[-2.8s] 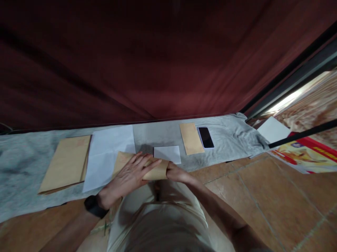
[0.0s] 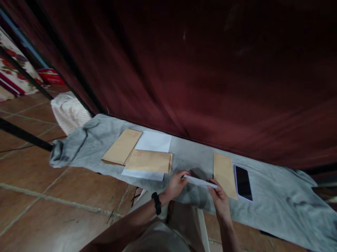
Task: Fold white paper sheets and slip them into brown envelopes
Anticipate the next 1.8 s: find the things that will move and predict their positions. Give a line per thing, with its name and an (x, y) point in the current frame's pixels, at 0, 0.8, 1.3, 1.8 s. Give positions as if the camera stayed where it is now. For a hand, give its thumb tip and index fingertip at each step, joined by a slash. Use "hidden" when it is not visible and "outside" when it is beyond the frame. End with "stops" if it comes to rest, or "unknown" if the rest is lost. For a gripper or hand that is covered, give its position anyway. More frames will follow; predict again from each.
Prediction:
folded white paper: (200, 182) (195, 181) stops
left hand: (188, 179)/(191, 179) (182, 177)/(185, 167) (190, 192)/(191, 180) (184, 192)/(187, 178)
right hand: (209, 187)/(210, 180) (205, 183)/(203, 183) (204, 185)/(207, 175) (195, 188)/(198, 178)

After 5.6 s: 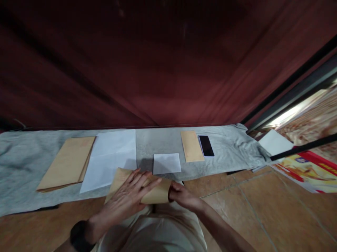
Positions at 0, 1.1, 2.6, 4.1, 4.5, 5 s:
brown envelope: (142, 188) (122, 180) (120, 172) (155, 161) (158, 157) (159, 156)
folded white paper: (167, 163) (166, 164) (163, 170) hidden hidden hidden
left hand: (142, 198)/(159, 181) (131, 187)/(105, 162) (129, 178)/(130, 159) (151, 181)/(147, 163) (161, 170)/(160, 170) (163, 168)/(159, 168)
right hand: (163, 196)/(157, 190) (176, 167)/(178, 163) (179, 170)/(173, 167) (173, 167)/(171, 176) (174, 165)/(171, 170) (174, 166)/(172, 169)

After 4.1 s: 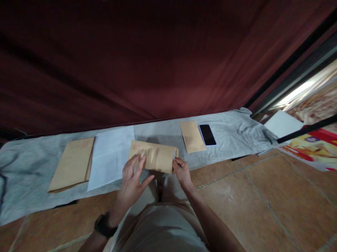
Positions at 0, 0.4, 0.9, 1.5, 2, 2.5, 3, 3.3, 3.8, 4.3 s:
brown envelope: (153, 156) (156, 152) (158, 151) (160, 144) stops
left hand: (151, 175)/(145, 159) (160, 164)/(160, 164) (163, 161)/(160, 162) (159, 151)/(157, 149) (154, 152)/(152, 144) (160, 161)/(163, 155) (159, 163)/(164, 158) (159, 163)/(164, 159) (162, 165)/(164, 161) (160, 162)/(163, 160)
right hand: (172, 160)/(171, 169) (173, 158)/(171, 162) (174, 159)/(172, 162) (177, 158)/(174, 160) (176, 161)/(171, 158) (171, 159)/(167, 155) stops

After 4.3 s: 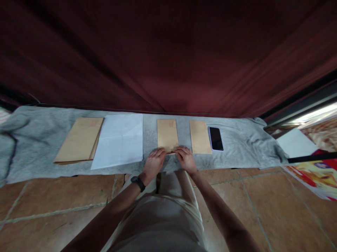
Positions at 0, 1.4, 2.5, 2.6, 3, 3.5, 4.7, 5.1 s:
brown envelope: (168, 137) (168, 136) (167, 136) (166, 137) (168, 135) (168, 139) (166, 142) (167, 145)
left hand: (164, 156)/(167, 155) (167, 166)/(170, 155) (161, 160)/(163, 154) (159, 157)/(161, 149) (166, 153)/(167, 146) (145, 144)/(146, 136) (177, 151)/(177, 141) (167, 139)/(167, 130)
right hand: (177, 154)/(174, 152) (171, 163)/(171, 153) (171, 163)/(171, 153) (172, 163)/(171, 153) (173, 159)/(172, 150) (173, 154)/(176, 159) unknown

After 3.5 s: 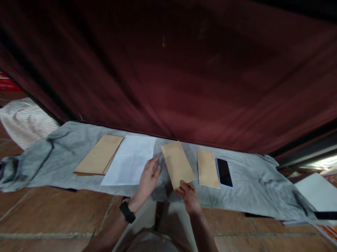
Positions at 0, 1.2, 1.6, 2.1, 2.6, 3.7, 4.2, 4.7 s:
brown envelope: (177, 164) (174, 167) (176, 170) (175, 168) (180, 164) stops
left hand: (158, 166)/(159, 158) (185, 178)/(185, 168) (176, 164)/(177, 155) (181, 175)/(184, 168) (174, 173)/(175, 166) (170, 180)/(169, 169) (176, 198)/(178, 187) (173, 199)/(179, 187)

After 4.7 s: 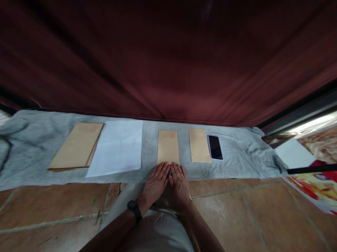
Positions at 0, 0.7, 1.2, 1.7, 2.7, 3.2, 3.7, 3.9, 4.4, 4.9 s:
brown envelope: (168, 147) (168, 148) (176, 145) (168, 153) (164, 151) (165, 159) stops
left hand: (167, 179)/(171, 167) (160, 167)/(161, 156) (171, 161)/(167, 150) (163, 164)/(162, 152) unknown
right hand: (172, 178)/(170, 166) (173, 177)/(171, 166) (182, 163)/(179, 161) (178, 165)/(180, 166) (187, 163)/(184, 162) (185, 170)/(178, 168) (181, 171)/(177, 164) (183, 170)/(179, 162) (187, 163)/(184, 157) (188, 161)/(185, 158)

